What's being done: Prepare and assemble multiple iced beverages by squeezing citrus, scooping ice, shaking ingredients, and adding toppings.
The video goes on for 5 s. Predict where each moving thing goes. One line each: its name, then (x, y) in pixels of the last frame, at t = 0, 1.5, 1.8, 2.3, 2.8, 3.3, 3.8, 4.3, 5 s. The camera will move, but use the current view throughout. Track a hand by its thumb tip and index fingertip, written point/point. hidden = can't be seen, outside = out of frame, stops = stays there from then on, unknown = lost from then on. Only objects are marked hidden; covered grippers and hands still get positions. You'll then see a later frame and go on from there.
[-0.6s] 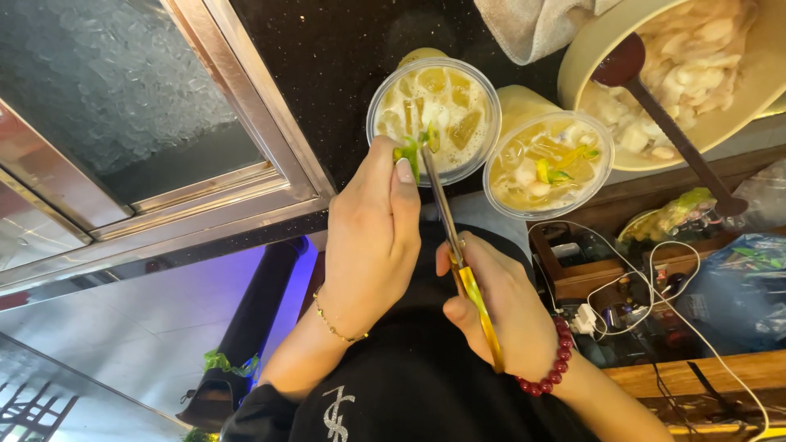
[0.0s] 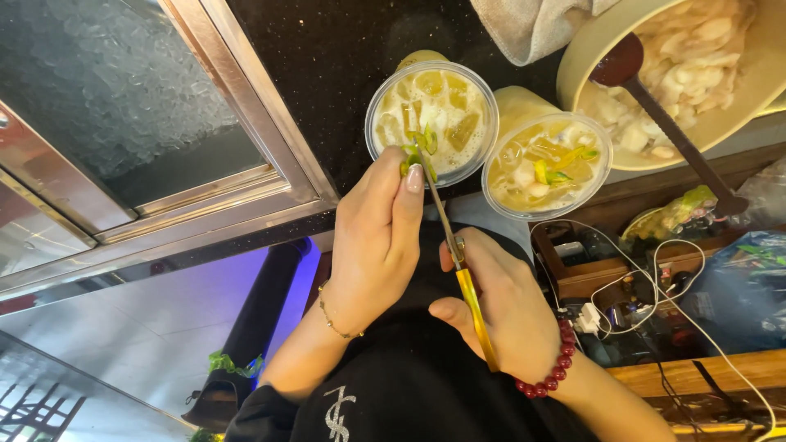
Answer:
gold-handled scissors: (459, 264) (461, 261) (463, 266) (461, 263) (459, 263) (614, 341) outside outside outside
small yellow citrus piece: hidden hidden hidden hidden hidden outside outside (763, 12) hidden
left hand: (415, 173)/(411, 180) (414, 179)/(415, 155) (417, 183)/(420, 157) (411, 189)/(419, 199) (413, 184)/(422, 183) (434, 245)/(429, 264) outside outside/(725, 3) outside
right hand: (428, 304)/(449, 260) (428, 301)/(459, 271) (430, 313)/(457, 267) (418, 310)/(458, 252) (425, 300)/(465, 265) (574, 356)/(621, 308) outside outside outside

